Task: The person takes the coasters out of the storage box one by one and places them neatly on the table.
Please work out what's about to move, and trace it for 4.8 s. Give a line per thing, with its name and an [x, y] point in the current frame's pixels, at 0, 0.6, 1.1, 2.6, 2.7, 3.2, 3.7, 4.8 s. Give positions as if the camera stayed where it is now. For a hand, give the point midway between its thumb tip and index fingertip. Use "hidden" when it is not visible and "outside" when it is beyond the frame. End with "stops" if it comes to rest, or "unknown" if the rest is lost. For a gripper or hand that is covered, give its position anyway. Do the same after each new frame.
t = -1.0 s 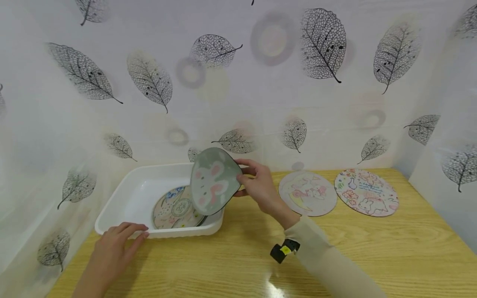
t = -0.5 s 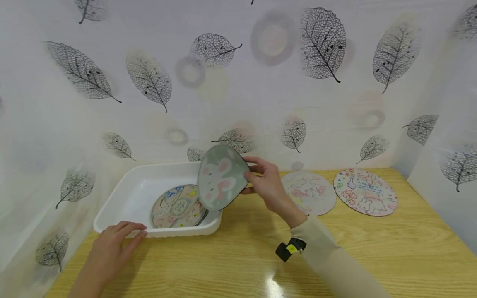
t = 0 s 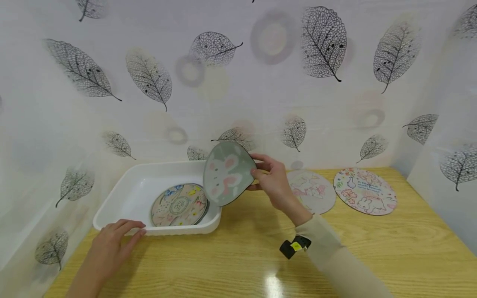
green bunny coaster: [227, 173] [237, 171] [245, 168] [248, 179] [248, 180] [247, 182] [248, 185] [249, 191]
right hand: [249, 163] [259, 162] [268, 161] [269, 171] [268, 171] [267, 174] [268, 176] [270, 179]

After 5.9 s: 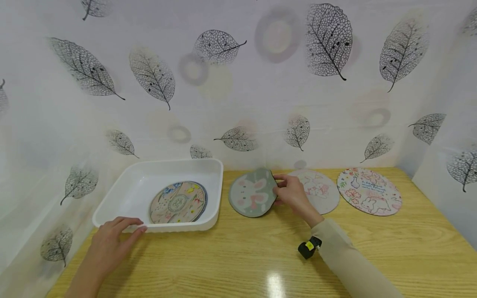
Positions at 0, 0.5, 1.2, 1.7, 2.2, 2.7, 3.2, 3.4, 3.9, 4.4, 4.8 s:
right hand: [274, 183] [275, 185] [278, 187] [280, 190] [279, 194] [279, 198] [277, 199] [267, 197] [254, 215] stops

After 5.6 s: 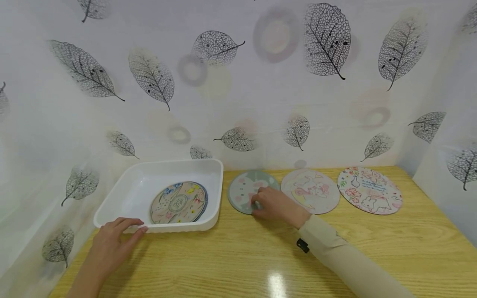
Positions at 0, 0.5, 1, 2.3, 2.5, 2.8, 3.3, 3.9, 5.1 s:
right hand: [252, 211] [248, 203] [240, 194] [198, 193] [192, 195] [187, 197] [188, 202] [188, 206] [190, 199]

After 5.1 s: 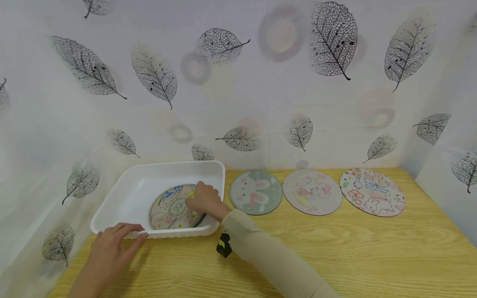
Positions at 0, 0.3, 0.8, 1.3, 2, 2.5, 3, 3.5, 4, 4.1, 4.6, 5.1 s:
beige floral coaster: [177, 207] [175, 206] [175, 206] [174, 206] [172, 204] [173, 202] [176, 199] [180, 196] [182, 195] stops
right hand: [192, 199] [192, 191] [192, 197] [189, 195] [186, 188] [187, 187] [189, 185] [192, 184] [196, 183] [197, 183] [200, 182] [202, 180]

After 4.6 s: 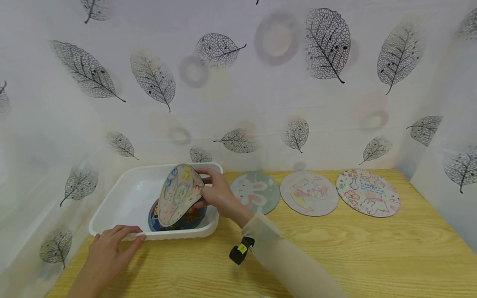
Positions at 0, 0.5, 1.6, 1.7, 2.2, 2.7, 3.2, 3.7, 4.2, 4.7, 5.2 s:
beige floral coaster: [180, 195] [182, 193] [195, 191] [197, 191] [206, 189] [211, 188] [214, 187] [217, 187] [221, 187] [228, 186] [237, 185]
left hand: [143, 236] [144, 235] [149, 235] [149, 236] [152, 237] stops
right hand: [198, 183] [199, 181] [215, 180] [217, 180] [225, 179] [231, 178] [234, 177] [236, 177] [241, 178] [250, 177] [259, 177]

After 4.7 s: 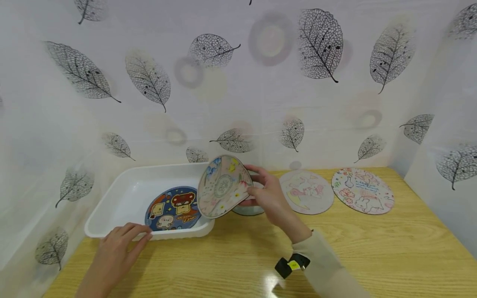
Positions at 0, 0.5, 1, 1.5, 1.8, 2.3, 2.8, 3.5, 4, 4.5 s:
beige floral coaster: [224, 185] [233, 184] [240, 185] [249, 185] [255, 184] [263, 186] [271, 189] [282, 192] [290, 192] [299, 194]
right hand: [245, 177] [255, 176] [263, 177] [273, 177] [279, 177] [287, 179] [296, 181] [306, 184] [315, 185] [325, 187]

